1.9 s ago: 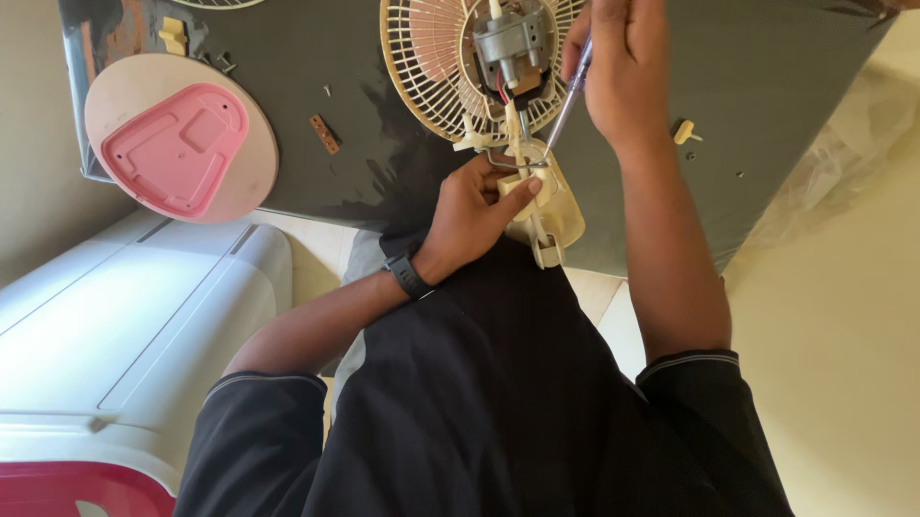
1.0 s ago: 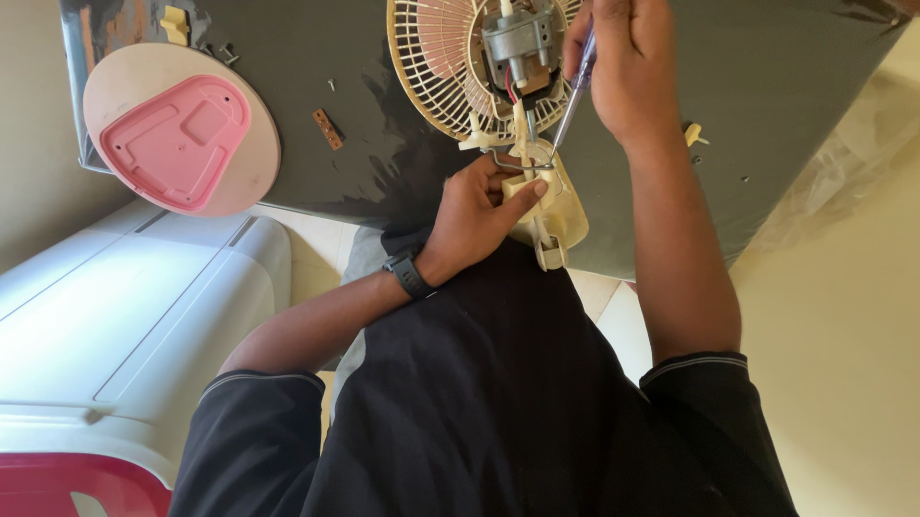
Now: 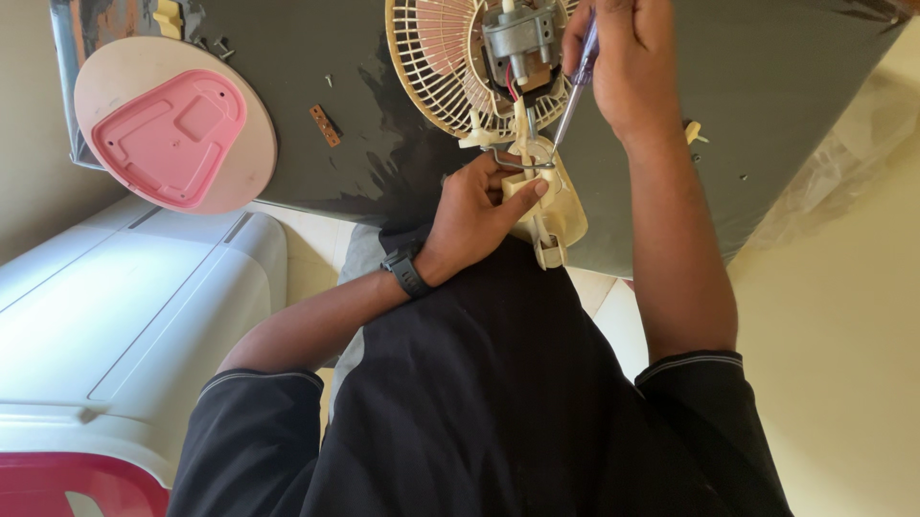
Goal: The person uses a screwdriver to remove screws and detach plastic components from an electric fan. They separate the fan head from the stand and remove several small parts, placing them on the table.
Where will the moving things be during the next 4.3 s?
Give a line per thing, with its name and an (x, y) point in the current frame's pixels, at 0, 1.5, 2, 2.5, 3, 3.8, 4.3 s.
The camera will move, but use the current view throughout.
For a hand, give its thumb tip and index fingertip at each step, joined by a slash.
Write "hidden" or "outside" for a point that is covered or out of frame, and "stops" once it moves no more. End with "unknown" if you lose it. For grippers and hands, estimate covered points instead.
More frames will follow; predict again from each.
clear blue tester screwdriver: (581, 80) (581, 79) (575, 78) (568, 78) (567, 77) (558, 120) (579, 101)
right hand: outside/(588, 22) outside/(589, 26) outside/(584, 14) (558, 3)/(570, 18) (570, 6)/(570, 19) outside/(574, 40) outside/(612, 17)

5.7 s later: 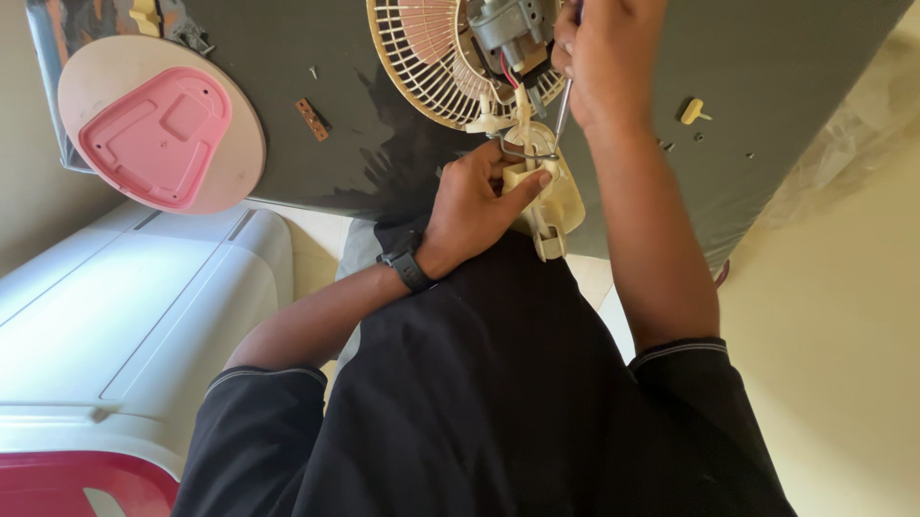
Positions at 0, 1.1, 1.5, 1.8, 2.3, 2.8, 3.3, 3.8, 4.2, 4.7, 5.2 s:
clear blue tester screwdriver: (566, 98) (575, 70) (576, 70) (576, 63) (571, 71) (571, 83) (571, 90) (569, 96) (579, 84) stops
white plastic gear with link and bracket: (492, 129) (482, 133) (515, 152) (531, 154) (524, 138) (497, 142) stops
left hand: (542, 179)/(524, 160) (535, 180)/(502, 145) (531, 213)/(496, 149) (542, 219)/(541, 102) (534, 218)/(536, 152) (521, 199)/(541, 158) (523, 199)/(541, 161) (520, 197)/(539, 161) (519, 197)/(538, 162) (520, 198)/(537, 161) (526, 208)/(535, 166)
right hand: outside/(582, 8) outside outside/(599, 6) outside/(586, 13) outside/(575, 19) outside/(580, 11) (574, 7)/(576, 23) (574, 3)/(569, 29) (592, 6)/(572, 12) (596, 1)/(582, 16) (581, 3)/(602, 32)

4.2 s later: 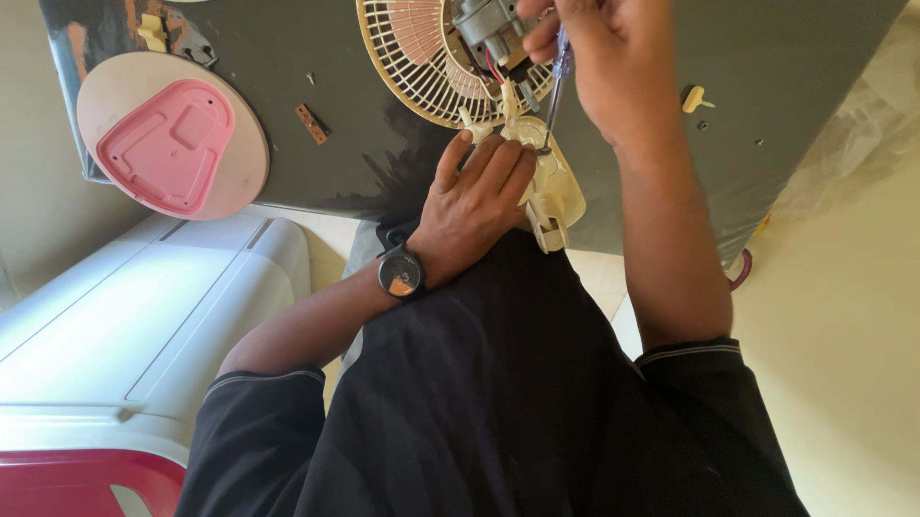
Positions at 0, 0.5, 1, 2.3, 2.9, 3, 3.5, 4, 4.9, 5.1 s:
clear blue tester screwdriver: (561, 69) (561, 67) (562, 72) (560, 77) (549, 106) (552, 106) (572, 88) (558, 97) (569, 74) (566, 76)
right hand: outside outside/(560, 1) outside/(581, 16) outside/(551, 12) outside/(547, 47) outside/(559, 45) outside/(582, 29) outside/(560, 32) (583, 2)/(571, 27) (573, 17)/(571, 33)

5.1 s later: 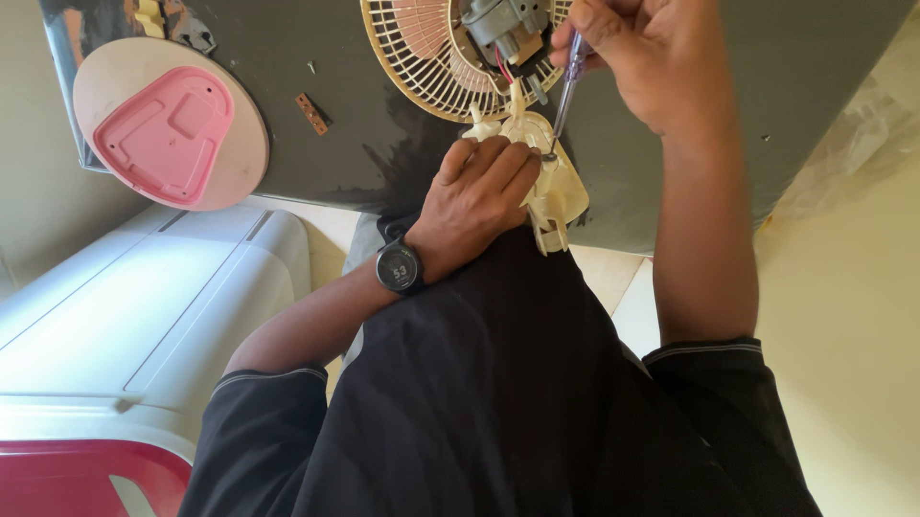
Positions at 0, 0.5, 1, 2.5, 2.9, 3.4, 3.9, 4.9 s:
clear blue tester screwdriver: (574, 69) (588, 72) (652, 91) (580, 193) (631, 197) (562, 153) (538, 125) (523, 105)
cream plastic fan stand: (556, 187) (558, 187) (551, 189) (539, 151) (532, 183) stops
white plastic gear with link and bracket: (489, 128) (489, 127) (470, 148) (431, 126) (429, 125) (427, 118) (427, 138) (436, 140)
left hand: (518, 189)/(535, 156) (518, 189)/(537, 153) (514, 181)/(526, 172) (428, 144)/(436, 134) (436, 141)/(443, 129) (450, 133)/(418, 100) (436, 134)/(421, 88) (421, 143)/(436, 98)
right hand: (583, 8)/(580, 24) outside/(603, 20) (710, 43)/(696, 21) (466, 195)/(477, 153) (659, 178)/(632, 172) (576, 167)/(584, 139) (561, 137)/(547, 115) (543, 114)/(523, 95)

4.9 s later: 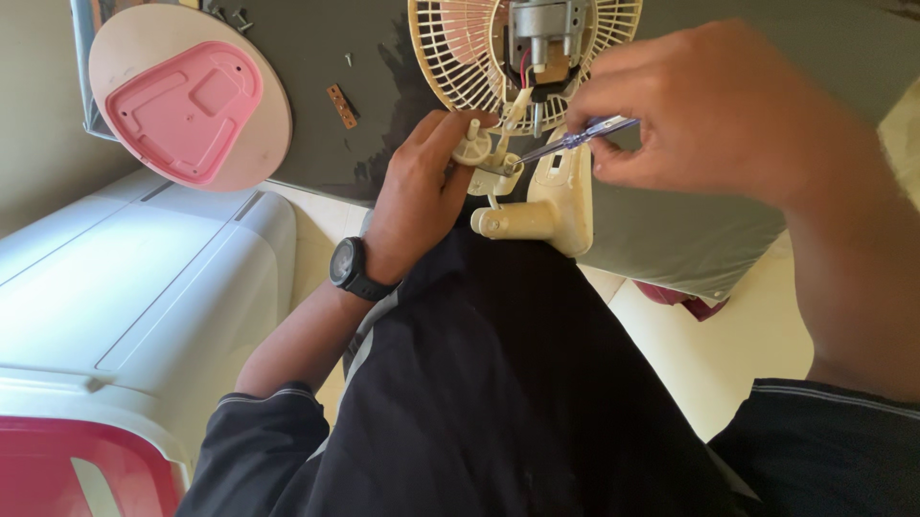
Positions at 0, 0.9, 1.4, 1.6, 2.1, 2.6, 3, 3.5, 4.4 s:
clear blue tester screwdriver: (578, 138) (582, 145) (583, 144) (591, 142) (591, 143) (590, 143) (589, 143) (588, 141) (596, 150)
left hand: (464, 158)/(489, 117) (467, 163)/(497, 130) stops
right hand: (597, 150)/(579, 128) (601, 163)/(576, 135) (599, 161)/(577, 135) (609, 157)/(577, 140) (605, 161)/(579, 135) (606, 161)/(582, 133) (607, 161)/(582, 130) (606, 162)/(581, 128) (612, 163)/(577, 150)

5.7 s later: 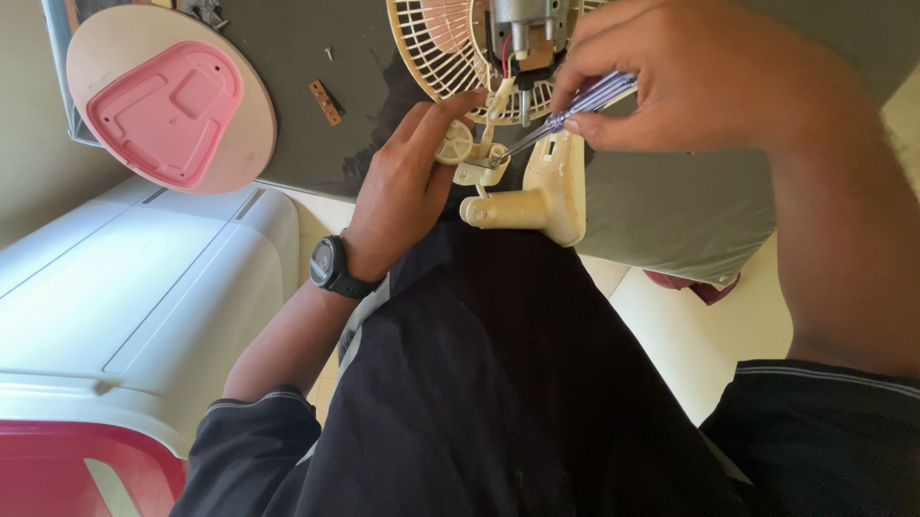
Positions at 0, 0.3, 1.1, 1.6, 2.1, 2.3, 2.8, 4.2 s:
left hand: (445, 153)/(477, 90) (448, 154)/(478, 99) (449, 166)/(481, 129) stops

